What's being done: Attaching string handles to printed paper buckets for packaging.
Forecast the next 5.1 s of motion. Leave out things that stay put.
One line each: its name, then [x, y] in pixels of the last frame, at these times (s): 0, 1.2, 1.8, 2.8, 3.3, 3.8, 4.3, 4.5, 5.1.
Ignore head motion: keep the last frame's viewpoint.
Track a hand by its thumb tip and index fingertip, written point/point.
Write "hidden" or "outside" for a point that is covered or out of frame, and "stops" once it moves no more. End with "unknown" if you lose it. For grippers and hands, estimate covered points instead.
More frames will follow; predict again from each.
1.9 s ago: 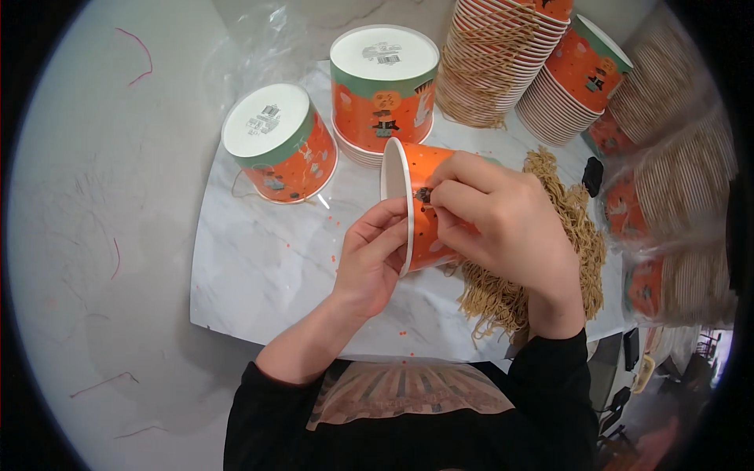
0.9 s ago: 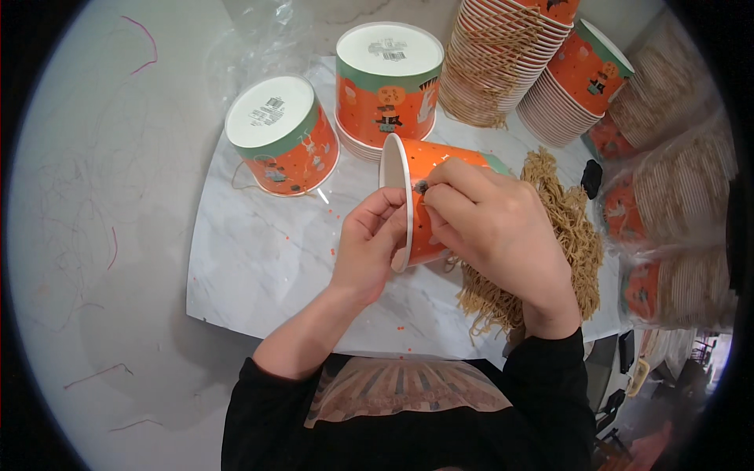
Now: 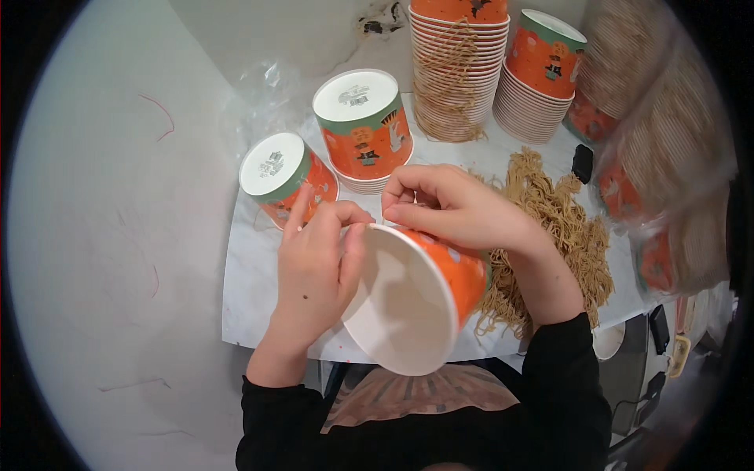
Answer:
orange printed paper bucket: [415, 294] [401, 308] [405, 314] [416, 307] [413, 303] [417, 307] [414, 306] [412, 308] [407, 299]
tan string handle: [379, 221] [370, 227] [378, 230] [376, 234] [373, 233] [378, 239] [371, 241] [363, 238] [375, 229]
left hand: [351, 227]/[358, 224] [369, 236]/[381, 236] [374, 240]/[385, 247] [383, 224]/[366, 193] [376, 229]/[366, 216] [372, 240]/[369, 232] [359, 232]/[361, 238] [359, 227]/[363, 235] [361, 225]/[368, 223]
right hand: [391, 209]/[392, 212] [391, 228]/[396, 224] [393, 227]/[378, 223] [388, 225]/[386, 220] [389, 219]/[390, 214] [388, 225]/[392, 221] [383, 235]/[387, 229] [378, 233]/[381, 226] [383, 225]/[378, 213]

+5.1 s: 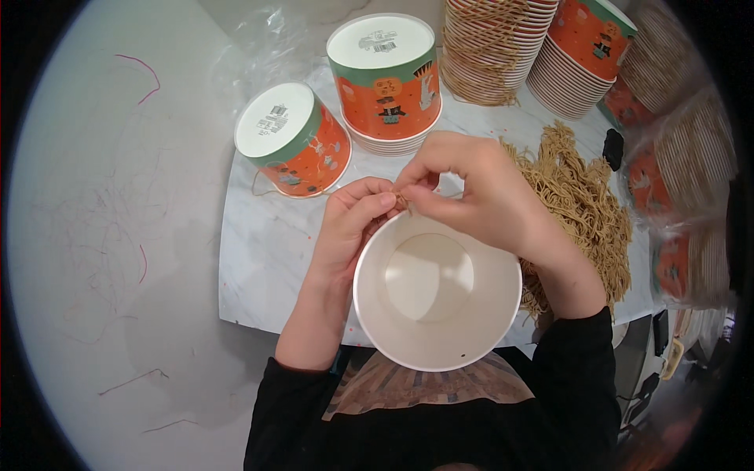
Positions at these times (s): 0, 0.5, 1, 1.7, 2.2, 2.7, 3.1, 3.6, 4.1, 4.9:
orange printed paper bucket: [437, 288] [439, 288] [440, 289] [437, 287] [436, 291] [439, 296] [445, 313] [448, 313] [447, 314] [435, 299]
tan string handle: [403, 203] [402, 197] [401, 197] [392, 198] [389, 196] [394, 199] [381, 222] [406, 239] [397, 232] [404, 198]
left hand: [385, 195]/[393, 193] [387, 191]/[395, 190] [388, 189]/[397, 186] [385, 191]/[388, 192] [381, 184]/[382, 183] [381, 183]/[383, 182] [368, 186]/[378, 171] [399, 248]/[403, 233] [395, 230]/[395, 219] [382, 184]/[390, 171]
right hand: [415, 199]/[411, 184] [419, 194]/[427, 187] [419, 191]/[425, 184] [411, 209]/[420, 198] [416, 218]/[416, 209] [423, 227]/[426, 220] [426, 246]/[430, 234] [429, 235]/[432, 227] [428, 244]/[429, 239] [399, 188]/[400, 196]

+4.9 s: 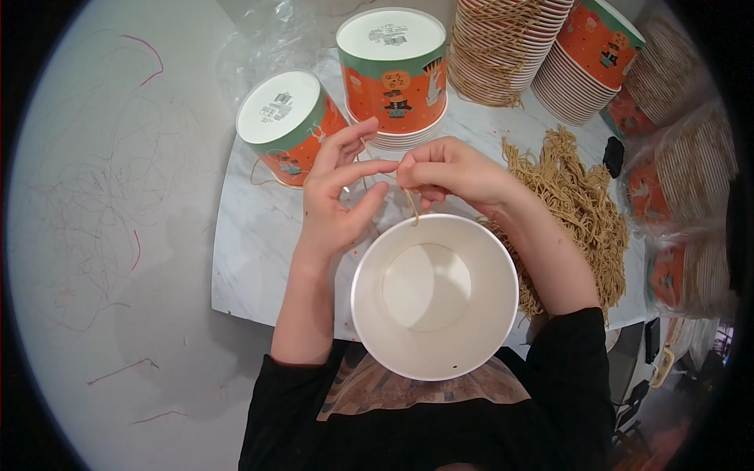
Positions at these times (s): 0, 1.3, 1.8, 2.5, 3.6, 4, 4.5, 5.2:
orange printed paper bucket: [434, 296] [417, 300] [416, 304] [408, 302] [430, 309] [447, 309] [412, 241] [423, 244]
tan string handle: [406, 192] [386, 196] [395, 180] [477, 133] [432, 201] [479, 216] [504, 203] [400, 218]
left hand: [385, 177]/[395, 164] [395, 181]/[395, 172] [414, 201]/[420, 188] [409, 210]/[408, 200] [392, 205]/[395, 214] [424, 349]/[435, 303] [389, 316]/[415, 287] [387, 266]/[367, 199]
right hand: [402, 182]/[403, 190] [400, 137]/[376, 173] [414, 131]/[400, 179] [568, 49]/[551, 51] [436, 214]/[437, 207] [470, 175]/[466, 168] [513, 169]/[511, 160] [430, 227]/[434, 213]

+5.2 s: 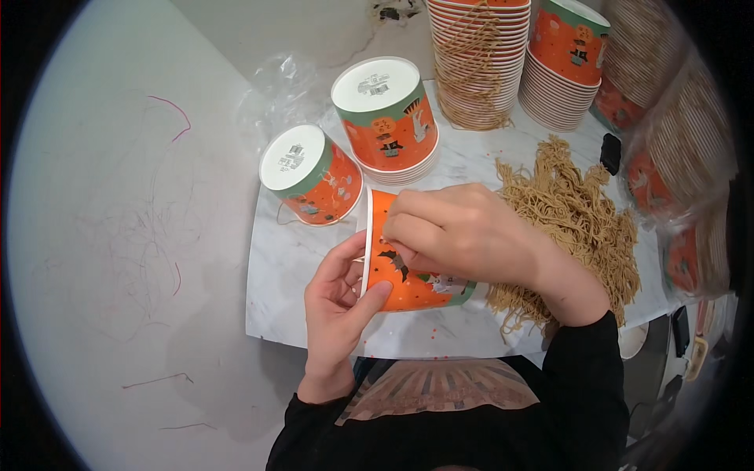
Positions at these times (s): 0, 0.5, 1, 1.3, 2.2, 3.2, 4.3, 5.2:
orange printed paper bucket: [412, 261] [409, 269] [410, 270] [412, 289] [450, 278] [445, 280] stops
tan string handle: [388, 241] [391, 242] [393, 242] [398, 239] [400, 212] [374, 271] [376, 267] [377, 263]
left hand: [385, 283]/[365, 230] [370, 262]/[375, 232] [364, 262]/[364, 258] [369, 255]/[373, 248] [396, 211]/[405, 212] [387, 215]/[384, 208] [400, 202]/[397, 189] [402, 193]/[402, 194]
right hand: [415, 247]/[413, 234] [416, 255]/[406, 240] [425, 242]/[426, 232] [418, 239]/[420, 227] [416, 208]/[418, 200] [408, 192]/[412, 187] [420, 194]/[413, 177] [416, 215]/[424, 197]

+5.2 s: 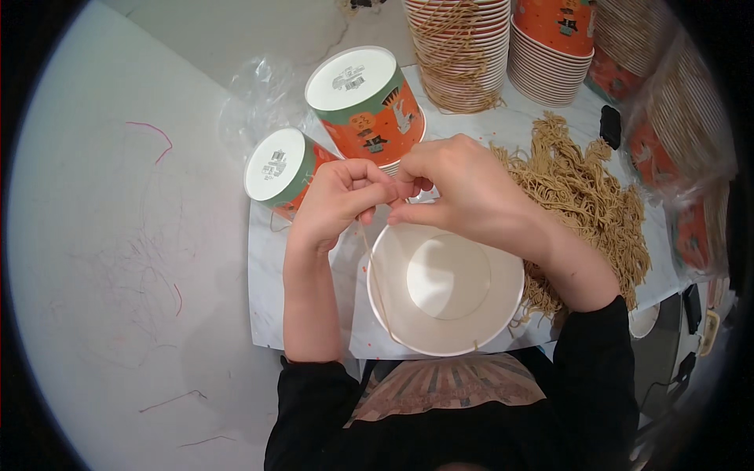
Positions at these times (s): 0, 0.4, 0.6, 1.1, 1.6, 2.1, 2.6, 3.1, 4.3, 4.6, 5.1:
orange printed paper bucket: [445, 280] [446, 277] [449, 277] [447, 275] [440, 268] [429, 270] [427, 267] [424, 256] [422, 252] [426, 258] [437, 264]
tan string handle: [372, 266] [374, 262] [379, 262] [386, 260] [377, 258] [374, 255] [364, 254] [360, 249] [345, 253] [345, 253] [357, 255]
left hand: [393, 189]/[393, 189] [388, 188]/[392, 187] [394, 185]/[397, 183] [396, 185]/[398, 177] [397, 176]/[398, 166] [397, 180]/[397, 171] [401, 174]/[398, 168] [395, 165]/[389, 159] [380, 183]/[379, 184] [385, 192]/[381, 189] [396, 198]/[390, 196]
right hand: [408, 213]/[416, 192] [411, 198]/[420, 197] [412, 195]/[417, 186] [422, 188]/[419, 177] [421, 164]/[424, 161] [421, 165]/[424, 164] [419, 163]/[421, 159] [412, 149]/[413, 151] [407, 165]/[412, 169] [402, 162]/[397, 172] [407, 141]/[402, 147]

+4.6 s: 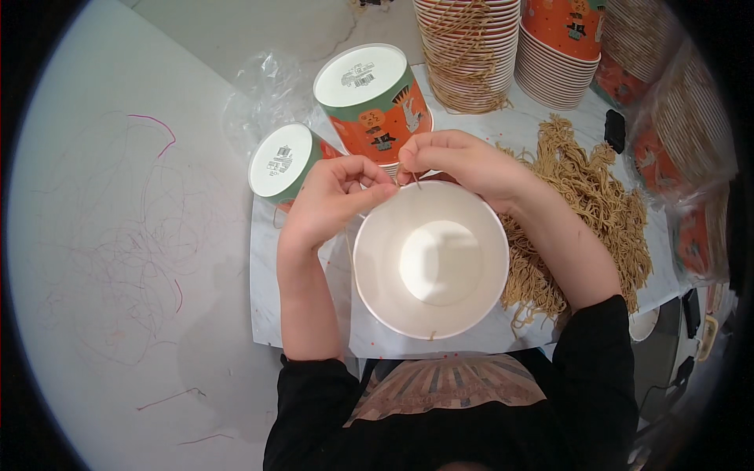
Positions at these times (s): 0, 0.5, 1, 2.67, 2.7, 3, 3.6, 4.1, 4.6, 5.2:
orange printed paper bucket: [431, 259] [442, 265] [447, 268] [439, 267] [439, 267] [440, 267] [434, 266] [432, 265] [433, 255] [431, 258]
tan string handle: [350, 253] [363, 255] [368, 260] [379, 260] [379, 260] [383, 262] [387, 263] [391, 263] [397, 255] [400, 256]
left hand: [390, 192]/[386, 189] [401, 198]/[396, 196] [403, 201]/[396, 196] [393, 191]/[394, 172] [393, 191]/[394, 172] [390, 188]/[394, 175] [385, 183]/[384, 177] [385, 176]/[389, 170] [395, 154]/[391, 146] [392, 158]/[387, 151]
right hand: [408, 162]/[403, 172] [415, 142]/[410, 147] [410, 152]/[406, 155] [410, 186]/[407, 175] [410, 186]/[408, 176] [414, 193]/[410, 184] [401, 204]/[404, 190] [400, 189]/[405, 183] [406, 153]/[406, 155] [403, 152]/[403, 151]

